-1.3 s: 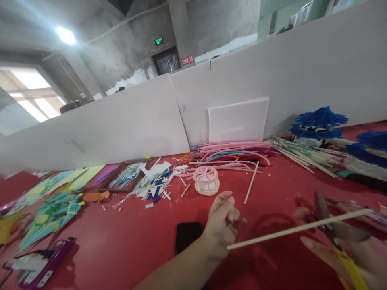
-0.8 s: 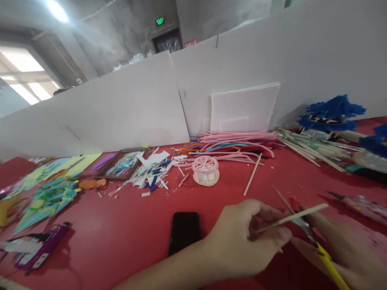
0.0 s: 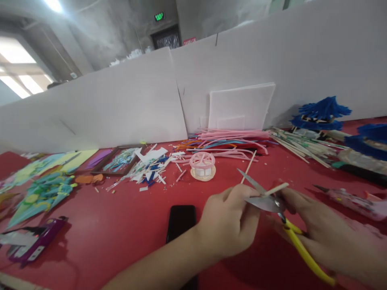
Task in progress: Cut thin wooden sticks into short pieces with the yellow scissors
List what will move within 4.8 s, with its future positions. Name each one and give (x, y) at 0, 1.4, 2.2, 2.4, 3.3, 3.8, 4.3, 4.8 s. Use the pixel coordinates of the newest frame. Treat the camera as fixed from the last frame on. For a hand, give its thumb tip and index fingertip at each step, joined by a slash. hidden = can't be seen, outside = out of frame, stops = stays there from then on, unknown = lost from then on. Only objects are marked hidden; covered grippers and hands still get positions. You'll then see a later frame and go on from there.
scissors with yellow and red handles: (283, 214) (286, 237) (286, 240) (285, 239) (279, 226) (282, 210) (284, 196) (307, 211)
long wooden stick: (268, 193) (267, 230) (266, 232) (266, 229) (252, 206) (236, 176) (236, 204) (231, 209)
left hand: (256, 207)/(263, 206) (267, 249)/(269, 239) (268, 247)/(266, 241) (257, 241)/(265, 239) (235, 204)/(242, 208) (231, 180)/(233, 185) (245, 206)/(246, 208) (248, 214)/(245, 215)
right hand: (270, 216)/(274, 211) (285, 242)/(268, 205) (284, 242)/(272, 221) (285, 239)/(281, 232) (267, 233)/(271, 214) unknown

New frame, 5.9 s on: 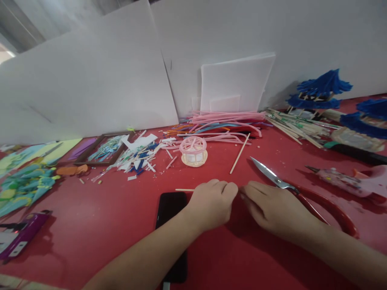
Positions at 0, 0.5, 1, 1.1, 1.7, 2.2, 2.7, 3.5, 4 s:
right hand: (249, 194)/(247, 204) (247, 196)/(246, 205) (245, 197)/(247, 206) (245, 197)/(247, 206) (244, 198)/(247, 209) stops

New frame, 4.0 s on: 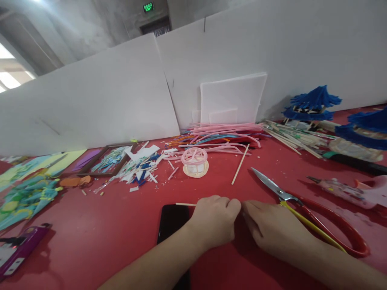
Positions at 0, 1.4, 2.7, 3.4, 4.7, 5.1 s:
long wooden stick: (215, 206) (213, 198) (225, 187) (226, 188) (228, 190) (230, 184)
short wooden stick piece: hidden (249, 207) hidden (242, 219) (245, 217) (241, 219)
left hand: (225, 218)/(231, 214) (244, 208)/(240, 215) (252, 205)/(233, 190) (248, 209)/(236, 195) (252, 207)/(236, 198) (255, 215)/(234, 201)
right hand: (247, 212)/(248, 223) (244, 205)/(239, 209) (239, 213)/(241, 213) (242, 219)/(238, 224) (251, 214)/(241, 218) (245, 215)/(241, 225)

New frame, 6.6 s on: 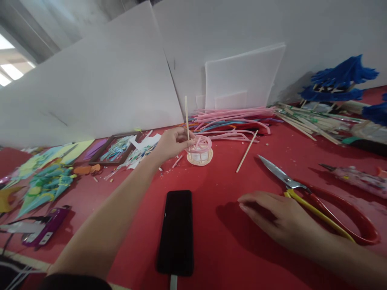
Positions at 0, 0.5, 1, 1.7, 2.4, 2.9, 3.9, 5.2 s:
long wooden stick: (187, 125) (188, 124) (192, 126) (192, 125) (228, 169) (242, 179) (251, 184) (255, 187)
left hand: (192, 142)/(193, 140) (192, 143)/(192, 140) (193, 146)/(195, 143) (197, 146)/(197, 141) (254, 189)/(242, 186) (240, 201)/(240, 198) (240, 205)/(239, 197) (248, 208)/(235, 192)
right hand: (246, 203)/(237, 205) (244, 203)/(237, 206) (244, 203)/(236, 206) (244, 204)/(237, 207) (252, 196)/(248, 196) (245, 199)/(240, 196) (251, 197)/(240, 191) unknown

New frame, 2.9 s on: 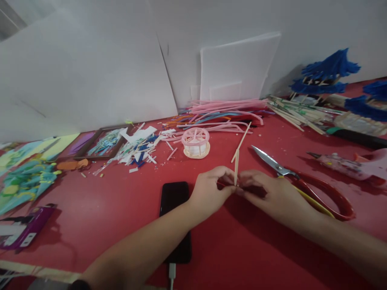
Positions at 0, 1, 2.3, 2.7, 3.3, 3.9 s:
scissors with yellow and red handles: (293, 177) (293, 177) hidden hidden hidden (285, 192)
long wooden stick: (236, 169) (245, 174) (249, 176) (251, 178) (250, 175) (248, 177)
left hand: (235, 190)/(235, 187) (235, 194)/(234, 186) (242, 196)/(230, 182) (240, 197)/(230, 182) (237, 198)/(230, 182) (237, 197)/(231, 183)

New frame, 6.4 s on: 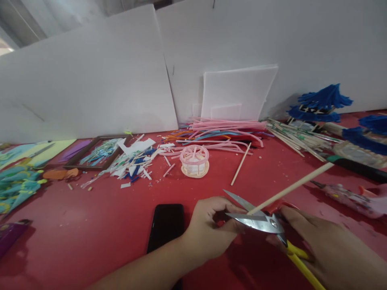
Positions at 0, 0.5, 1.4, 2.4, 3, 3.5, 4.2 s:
scissors with yellow and red handles: (280, 230) (277, 226) (284, 239) (284, 239) (283, 213) (292, 193) (298, 197)
long wooden stick: (289, 189) (280, 186) (310, 201) (318, 204) (204, 153) (268, 188) (260, 224)
left hand: (254, 224)/(243, 223) (250, 218)/(242, 221) (238, 226)/(255, 232) (242, 221)/(254, 233) (217, 180)/(217, 195) (238, 209)/(236, 214) (239, 227)/(244, 229)
right hand: (281, 234)/(273, 228) (272, 230)/(273, 222) (288, 240)/(278, 233) (270, 233)/(277, 227) (275, 220)/(286, 217) (300, 199)/(308, 200) (272, 231)/(258, 230)

